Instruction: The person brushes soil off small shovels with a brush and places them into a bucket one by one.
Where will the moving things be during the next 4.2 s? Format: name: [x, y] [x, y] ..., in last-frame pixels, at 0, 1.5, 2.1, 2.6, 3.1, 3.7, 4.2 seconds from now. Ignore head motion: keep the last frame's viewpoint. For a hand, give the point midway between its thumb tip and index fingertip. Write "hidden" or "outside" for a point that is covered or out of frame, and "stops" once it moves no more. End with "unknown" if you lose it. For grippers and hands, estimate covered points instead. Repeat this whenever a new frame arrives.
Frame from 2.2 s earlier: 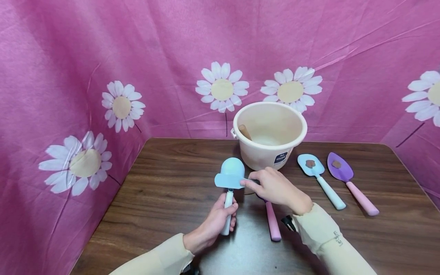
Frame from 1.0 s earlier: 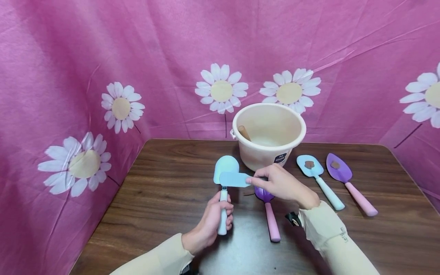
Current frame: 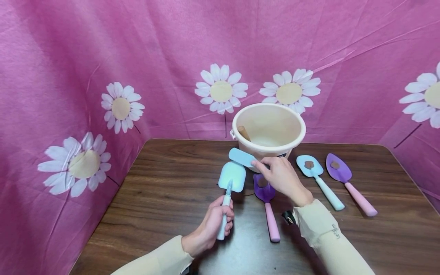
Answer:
light blue shovel with pale handle: [228, 196] [222, 190] [221, 189] [223, 194] [227, 191] [229, 191] [229, 195]
light blue brush: [252, 162] [249, 165] [247, 178] [250, 165] [239, 174] [231, 179] [249, 160]
left hand: [237, 215] [235, 206] [232, 208] [234, 211] [241, 207] [243, 207] [243, 212]
right hand: [263, 170] [263, 174] [262, 185] [262, 173] [254, 181] [248, 184] [262, 168]

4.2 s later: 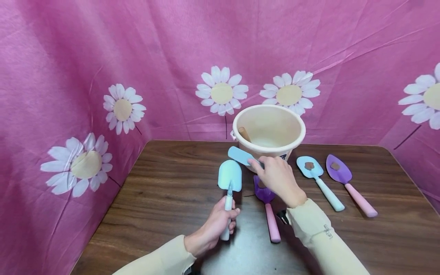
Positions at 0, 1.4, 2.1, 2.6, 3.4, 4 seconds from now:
light blue brush: [250, 160] [251, 162] [234, 180] [252, 164] [246, 179] [252, 161]
right hand: [262, 169] [263, 171] [249, 185] [263, 172] [263, 185] [263, 169]

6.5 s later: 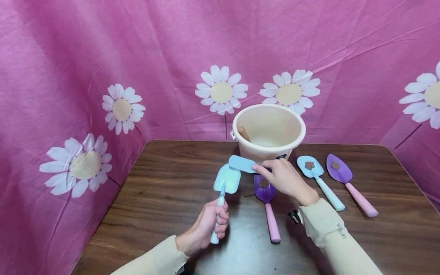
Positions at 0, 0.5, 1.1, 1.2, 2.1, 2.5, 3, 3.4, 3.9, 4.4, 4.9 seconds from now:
light blue shovel with pale handle: [221, 197] [215, 188] [205, 165] [206, 160] [247, 131] [255, 137] [260, 136] [251, 138] stops
light blue brush: [252, 167] [255, 173] [259, 182] [259, 182] [259, 185] [258, 185] [260, 186] [262, 186] [269, 181] [290, 177] [293, 180]
left hand: [230, 217] [222, 206] [216, 178] [212, 174] [244, 138] [255, 138] [260, 137] [245, 127] [225, 142] [245, 201] [267, 220]
right hand: [266, 174] [269, 180] [273, 189] [273, 189] [272, 192] [271, 192] [273, 193] [275, 192] [285, 187] [304, 185] [309, 188]

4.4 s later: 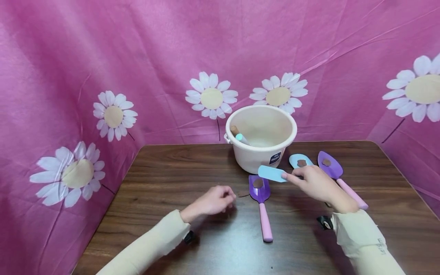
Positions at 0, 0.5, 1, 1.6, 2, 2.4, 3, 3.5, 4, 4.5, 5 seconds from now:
light blue brush: [281, 176] [285, 178] [283, 179] [280, 180] [282, 178] [284, 176] [271, 189] [267, 198] [272, 190] [272, 185] [279, 177]
purple square shovel with pink handle: [262, 205] [262, 205] [262, 205] [262, 203] [260, 201] [254, 203] [256, 206] [256, 209] [256, 213] stops
left hand: [239, 201] [261, 219] [270, 224] [269, 223] [267, 218] [264, 220] [272, 221] [270, 228] [270, 231] stops
right hand: [295, 183] [300, 185] [298, 186] [295, 186] [297, 185] [301, 183] [289, 198] [282, 205] [287, 198] [288, 194] [293, 188]

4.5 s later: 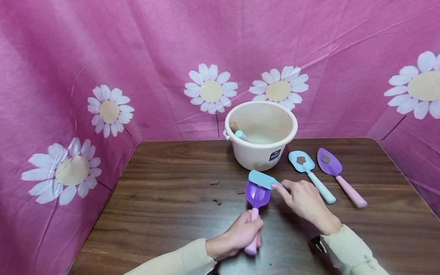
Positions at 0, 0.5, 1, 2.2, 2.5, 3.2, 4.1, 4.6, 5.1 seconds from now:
light blue brush: [272, 183] [279, 175] [266, 196] [286, 166] [271, 182] [265, 187] [261, 193] [268, 180] [269, 176]
purple square shovel with pink handle: [255, 211] [255, 213] [253, 211] [251, 202] [249, 203] [250, 207] [249, 206] [251, 211] [250, 207]
left hand: [269, 229] [268, 231] [267, 229] [266, 219] [264, 218] [264, 225] [262, 223] [264, 229] [263, 224]
right hand: [287, 193] [293, 186] [283, 203] [303, 178] [285, 189] [273, 192] [272, 198] [275, 184] [279, 182]

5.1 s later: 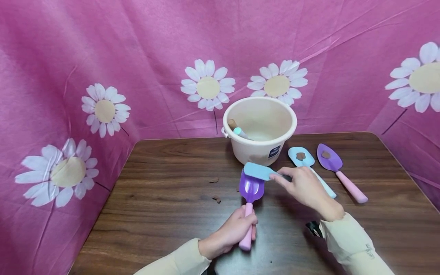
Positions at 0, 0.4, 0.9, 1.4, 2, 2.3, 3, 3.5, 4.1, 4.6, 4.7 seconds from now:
light blue brush: [268, 174] [262, 188] [269, 176] [263, 187] [266, 181] [270, 173] [262, 188] [269, 173] [261, 190] [268, 178] [270, 175]
right hand: [278, 180] [275, 193] [279, 179] [277, 192] [280, 186] [281, 178] [276, 193] [279, 179] [276, 195] [280, 184] [281, 181]

